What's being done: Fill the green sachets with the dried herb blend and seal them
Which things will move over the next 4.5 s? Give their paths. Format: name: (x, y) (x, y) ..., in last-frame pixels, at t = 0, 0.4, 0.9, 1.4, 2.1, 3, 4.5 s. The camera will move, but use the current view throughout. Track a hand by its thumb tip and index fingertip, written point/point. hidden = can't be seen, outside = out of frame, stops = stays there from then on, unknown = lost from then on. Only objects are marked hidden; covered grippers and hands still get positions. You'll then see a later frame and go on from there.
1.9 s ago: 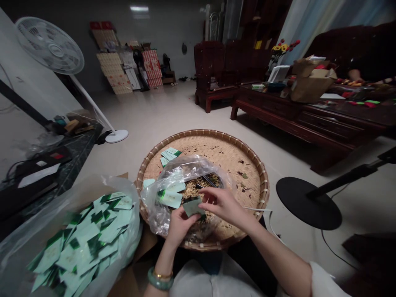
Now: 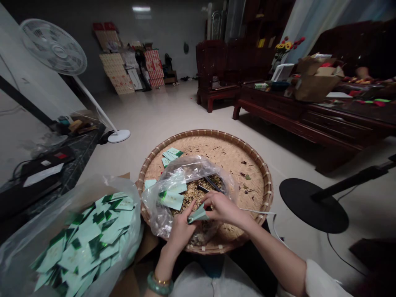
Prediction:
green sachet: (197, 214) (192, 211) (189, 216) (195, 221) (192, 216) (197, 223) (199, 219)
black handheld heat sealer: (212, 186) (212, 186) (212, 186) (212, 186) (208, 186) (206, 199) (208, 199)
left hand: (198, 220)/(196, 199) (195, 215)/(188, 196) (195, 216)/(189, 198) (192, 207)/(197, 217) (200, 212)/(198, 208) (207, 221)/(204, 214) (197, 205)/(201, 214)
right hand: (201, 214)/(203, 216) (208, 197)/(205, 198) (200, 220)/(192, 206) (195, 205)/(201, 209) (214, 194)/(211, 181) (207, 208)/(201, 201) (208, 202)/(206, 203)

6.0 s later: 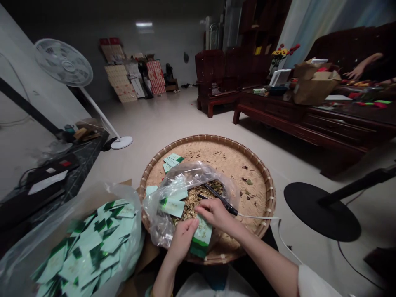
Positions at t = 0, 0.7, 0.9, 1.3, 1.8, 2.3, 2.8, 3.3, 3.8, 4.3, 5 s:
green sachet: (202, 236) (71, 235) stops
green sachet: (172, 206) (174, 208) (174, 206) (174, 207) (175, 206) (179, 206) (183, 211) (193, 219) (199, 219) (194, 217) (170, 217)
left hand: (202, 219)/(200, 236) (183, 217)/(182, 206) (178, 214)/(179, 213) (177, 214)/(178, 215) (177, 214)/(179, 217) (183, 216)/(186, 219) (196, 224)/(200, 227) (174, 215)/(177, 213) (195, 227)/(198, 208) (189, 225)/(191, 209) (176, 220)/(168, 209)
right hand: (193, 208)/(204, 218) (197, 218)/(200, 228) (199, 221)/(199, 227) (199, 222)/(198, 229) (194, 220)/(186, 216) (188, 218)/(183, 219) (191, 212)/(189, 215) (197, 216)/(191, 218) (199, 211)/(192, 219) (200, 209)/(197, 216) (198, 215)/(189, 208)

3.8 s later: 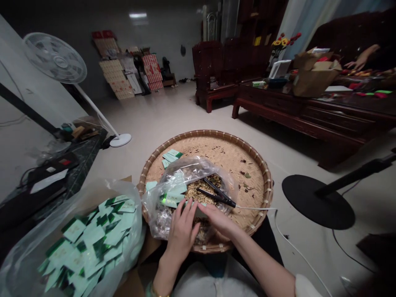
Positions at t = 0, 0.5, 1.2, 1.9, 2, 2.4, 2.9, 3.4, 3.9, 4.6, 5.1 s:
green sachet: (198, 211) (193, 210) (170, 210) (167, 209) (167, 209) (169, 208) (173, 209) (181, 206) (192, 203) stops
left hand: (194, 219)/(196, 201) (189, 218)/(190, 202) (175, 213)/(167, 203) (173, 211)/(166, 201) (174, 211)/(166, 202) (175, 210)/(168, 201) (178, 211)/(171, 200) (183, 211)/(180, 198) (194, 207)/(191, 194) stops
right hand: (198, 203)/(191, 211) (198, 201)/(196, 209) (198, 207)/(188, 201) (190, 218)/(188, 216) (194, 217)/(190, 211) (190, 217)/(187, 219) (193, 204)/(191, 200) (205, 185)/(202, 185) (208, 177)/(197, 179) (200, 187)/(191, 183) (197, 199)/(195, 187)

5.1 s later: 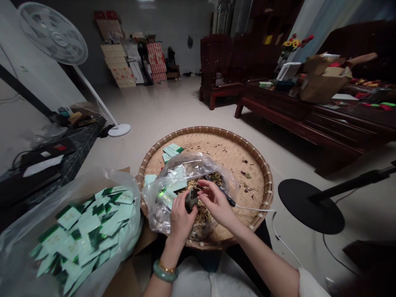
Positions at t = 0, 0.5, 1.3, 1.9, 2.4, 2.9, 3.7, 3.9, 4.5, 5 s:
green sachet: (191, 200) (182, 200) (184, 201) (187, 201) (189, 202) (192, 205) (203, 204) (201, 213) (203, 212) (200, 207)
left hand: (192, 205)/(190, 191) (186, 203)/(179, 189) (186, 206)/(181, 190) (187, 206)/(185, 189) (188, 207)/(187, 191) (189, 210)/(188, 194) (197, 213)/(194, 205) (202, 212)/(202, 208) (202, 211)/(199, 207) (203, 218)/(201, 206)
right hand: (199, 195)/(198, 183) (206, 195)/(199, 191) (201, 197)/(197, 197) (197, 192)/(190, 190) (193, 189)/(190, 190) (195, 209)/(190, 208) (204, 206)/(204, 208) (201, 210)/(202, 214) (204, 210)/(213, 214) (203, 218)/(207, 218)

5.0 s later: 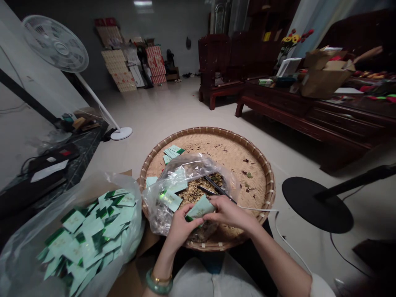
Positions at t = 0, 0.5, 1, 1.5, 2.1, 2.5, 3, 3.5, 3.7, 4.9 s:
green sachet: (200, 209) (195, 209) (199, 220) (194, 212) (192, 213) (198, 217) (196, 214) (197, 217) (197, 218) (199, 231)
black handheld heat sealer: (215, 187) (215, 187) (215, 187) (209, 186) (213, 187) (206, 197) (209, 192) (206, 197) (206, 198) (223, 191)
left hand: (204, 220)/(201, 207) (199, 216)/(195, 211) (198, 209)/(201, 218) (203, 211)/(201, 207) (202, 213)/(199, 207) (210, 218)/(206, 212) (193, 205)/(201, 210) (195, 206)/(201, 211) (196, 206)/(201, 211) (199, 221)/(202, 226)
right hand: (203, 220)/(207, 219) (205, 205)/(204, 191) (200, 203)/(202, 207) (214, 193)/(213, 179) (217, 193)/(210, 183) (209, 200)/(202, 197) (210, 197)/(206, 191) (210, 201)/(204, 198) (210, 202)/(205, 199) (210, 196)/(204, 192)

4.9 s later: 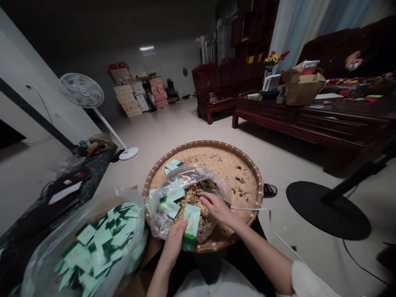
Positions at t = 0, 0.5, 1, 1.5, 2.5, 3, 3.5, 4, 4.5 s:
green sachet: (191, 227) (132, 228) hidden hidden hidden hidden hidden hidden hidden
green sachet: (170, 207) (170, 207) (172, 208) (177, 208) (189, 209) (184, 202) (188, 203) (193, 210) (186, 214)
left hand: (189, 218)/(195, 225) (128, 227)/(143, 216) (178, 214)/(178, 207) unknown
right hand: (200, 198)/(196, 196) (207, 193)/(202, 205) (200, 219)/(204, 229) (200, 216)/(203, 226) (191, 215)/(187, 204) (194, 217)/(185, 210) (194, 204)/(195, 214) (190, 208)/(190, 214) (189, 204)/(186, 209)

